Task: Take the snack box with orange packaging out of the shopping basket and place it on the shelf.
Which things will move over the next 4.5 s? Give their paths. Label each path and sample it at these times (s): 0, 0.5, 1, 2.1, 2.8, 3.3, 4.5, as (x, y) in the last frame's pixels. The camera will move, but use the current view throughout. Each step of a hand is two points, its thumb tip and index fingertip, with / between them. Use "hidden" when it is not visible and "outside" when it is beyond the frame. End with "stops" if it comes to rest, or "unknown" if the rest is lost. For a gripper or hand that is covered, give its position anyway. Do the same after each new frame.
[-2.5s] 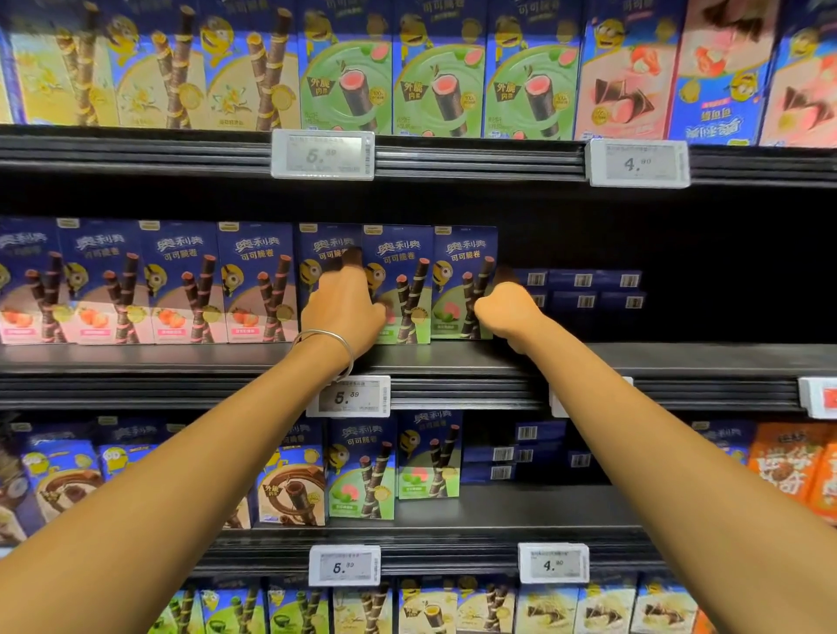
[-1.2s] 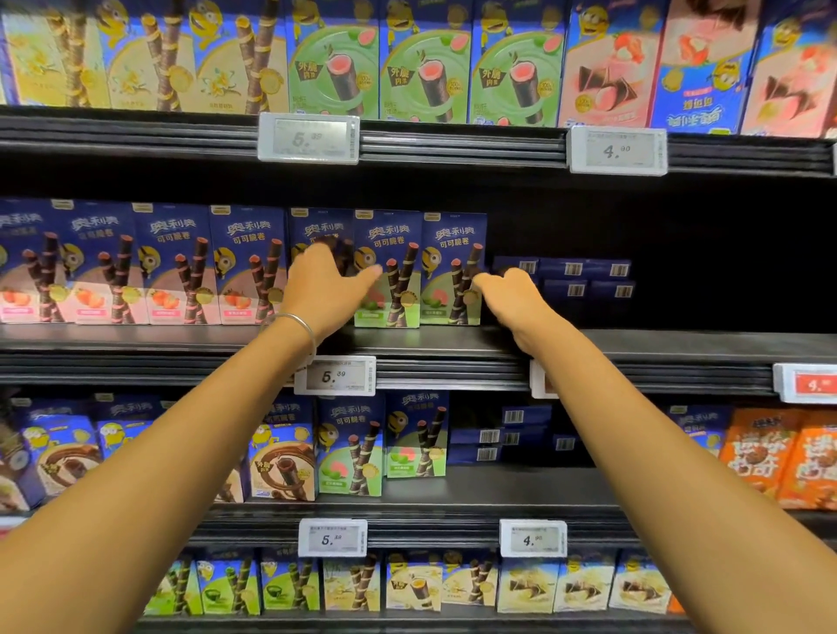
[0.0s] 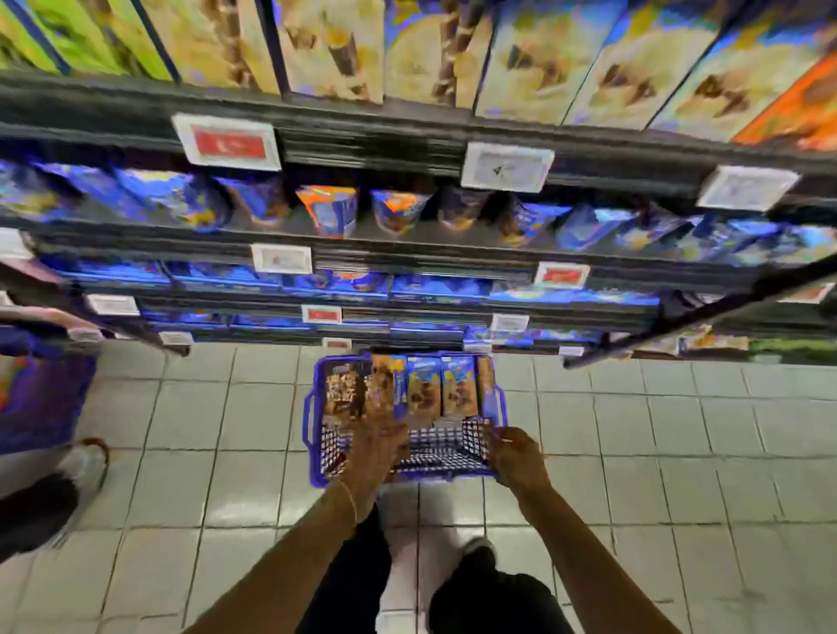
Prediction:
orange and blue Oreo box: (387, 384) (390, 385) (398, 388) (371, 381) (391, 391) (388, 379) (413, 397)
orange and blue Oreo box: (424, 387) (424, 387) (424, 387) (427, 384) (423, 393) (430, 391) (448, 390)
left hand: (390, 419)/(409, 418) (402, 393)/(375, 388) (400, 386)/(382, 388) (366, 372)/(377, 370) (398, 384)/(401, 375) (379, 377)/(384, 372) (412, 404)/(421, 402)
right hand: (482, 437)/(480, 442) (424, 399)/(422, 401) (412, 408)/(413, 403) (427, 404)/(440, 379) (432, 414)/(436, 390) (438, 407)/(433, 386) (453, 401)/(431, 389)

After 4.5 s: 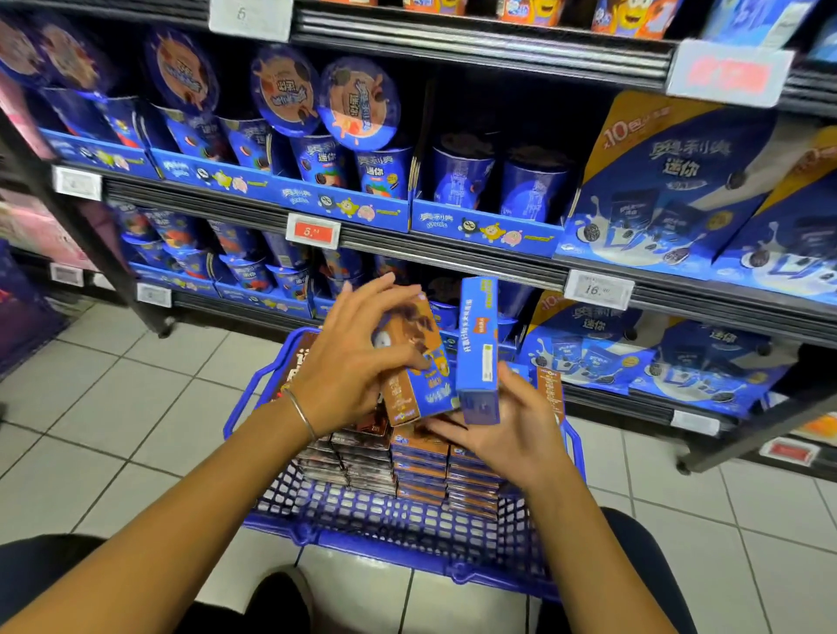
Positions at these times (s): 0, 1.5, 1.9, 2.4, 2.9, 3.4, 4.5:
orange and blue Oreo box: (413, 359) (416, 349) (387, 413) (406, 440) (395, 429) (392, 434) (412, 434)
orange and blue Oreo box: (479, 349) (466, 372) (437, 379) (415, 370) (401, 361) (396, 366) (413, 419)
orange and blue Oreo box: (518, 382) (518, 382) (518, 382) (518, 382) (488, 397) (472, 346) (427, 352)
left hand: (408, 361)/(425, 362) (380, 296)/(412, 336) (407, 319)/(430, 345) (420, 341)/(430, 343) (405, 336)/(417, 349) (399, 320)/(416, 354) (420, 345)/(426, 354)
right hand: (485, 362)/(448, 355) (447, 400)/(437, 385) (414, 417)/(428, 373) (397, 411)/(424, 356) (462, 417)/(497, 393) (439, 374)/(493, 336) (498, 381)/(533, 376)

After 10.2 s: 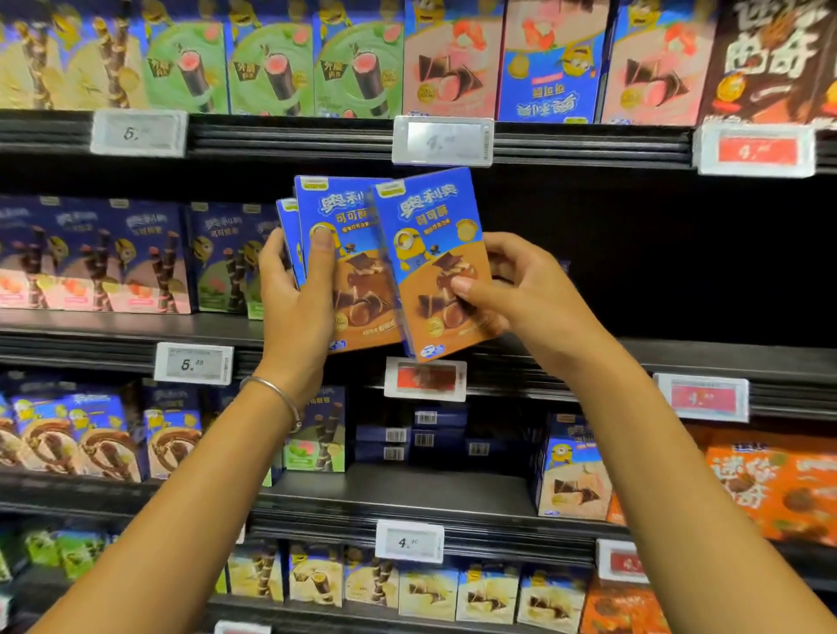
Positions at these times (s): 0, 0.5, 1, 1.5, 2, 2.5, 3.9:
orange and blue Oreo box: (290, 242) (321, 243) (343, 233) (351, 233) (413, 226) (427, 266) (464, 248)
orange and blue Oreo box: (343, 264) (382, 260) (401, 254) (406, 256) (471, 244) (545, 261) (552, 247)
orange and blue Oreo box: (435, 263) (463, 262) (480, 262) (475, 261) (482, 260) (490, 259) (490, 259)
left hand: (317, 229)/(299, 227) (347, 229)/(340, 238) (362, 219)/(354, 241) (368, 222)/(363, 247) (439, 199)/(420, 237) (424, 251)/(408, 256) (463, 232)/(452, 238)

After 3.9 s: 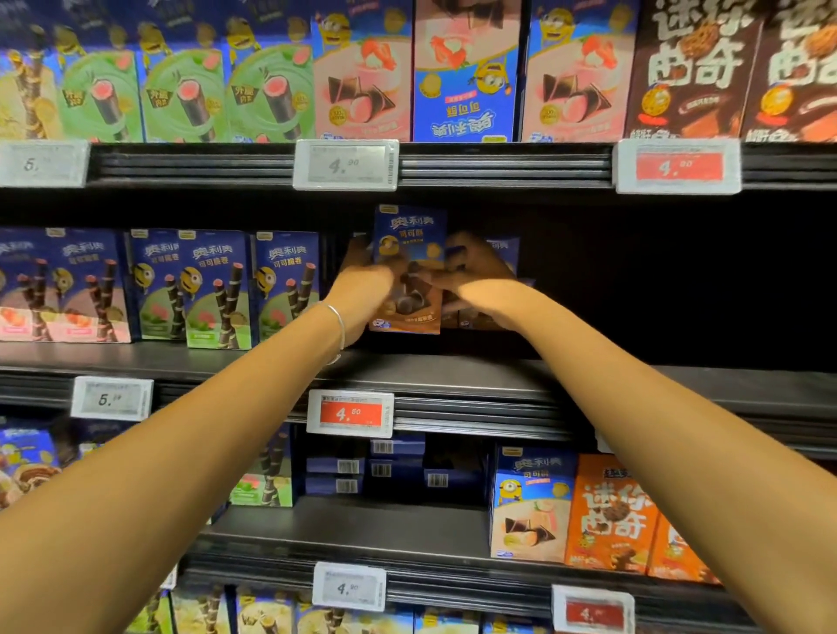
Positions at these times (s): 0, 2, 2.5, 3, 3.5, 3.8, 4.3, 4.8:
orange and blue Oreo box: (408, 271) (380, 288) (376, 290) hidden hidden hidden hidden hidden
orange and blue Oreo box: (497, 268) (498, 283) (492, 285) hidden hidden hidden hidden hidden
left hand: (406, 254)/(397, 260) (399, 296)/(411, 213) (411, 274)/(380, 218) outside outside outside outside outside
right hand: (415, 276)/(432, 259) (480, 291)/(486, 280) (494, 264)/(501, 263) outside outside outside outside outside

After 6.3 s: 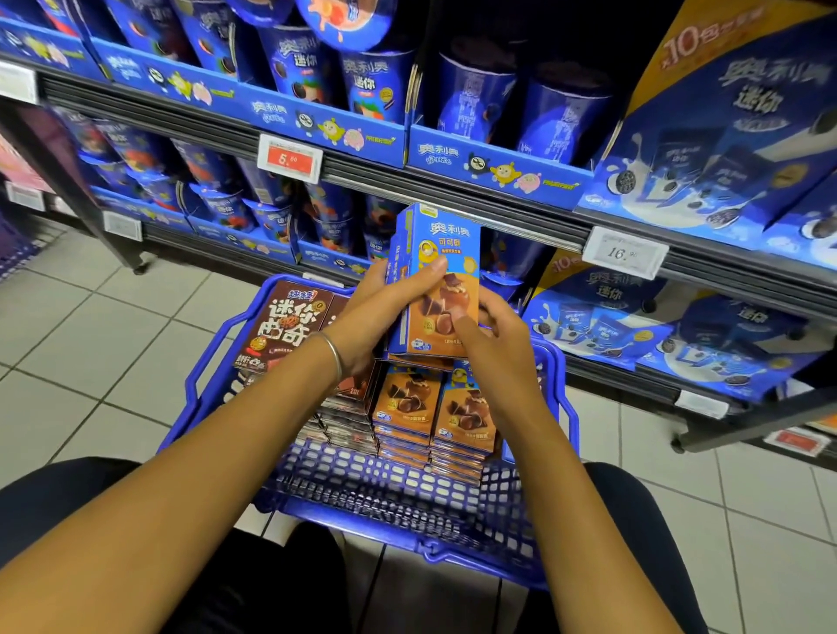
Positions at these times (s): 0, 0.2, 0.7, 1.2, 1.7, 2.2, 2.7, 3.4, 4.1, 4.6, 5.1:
stack of orange and blue Oreo boxes: (433, 284) (424, 281) (420, 289) (423, 287) (421, 286) (409, 292) (418, 316) (416, 282) (410, 279) (402, 276) (361, 10)
orange and blue Oreo box: (468, 408) (468, 408) (468, 408) (459, 403) (524, 335) (471, 290) (445, 307) (419, 277) (420, 273) (399, 237) hidden
orange and blue Oreo box: (408, 396) (408, 396) (408, 396) (408, 396) (408, 396) (408, 396) (408, 396) (402, 390) (485, 269) (456, 242) outside
left hand: (446, 265)/(438, 269) (434, 269)/(414, 262) (433, 277)/(410, 267) (434, 278)/(410, 268) (436, 271)/(408, 263) (424, 259)/(419, 269) (452, 301)/(426, 273) (429, 267)/(402, 253) (435, 278)/(401, 254) (411, 224)/(399, 239) outside
right hand: (457, 304)/(454, 282) (492, 318)/(488, 327) (459, 392)/(482, 380) (461, 404)/(490, 394) (544, 325)/(538, 330) (489, 278)/(461, 285) (472, 279)/(447, 289) (413, 384)/(434, 381) (504, 290)/(483, 284) (469, 264)/(455, 261) outside

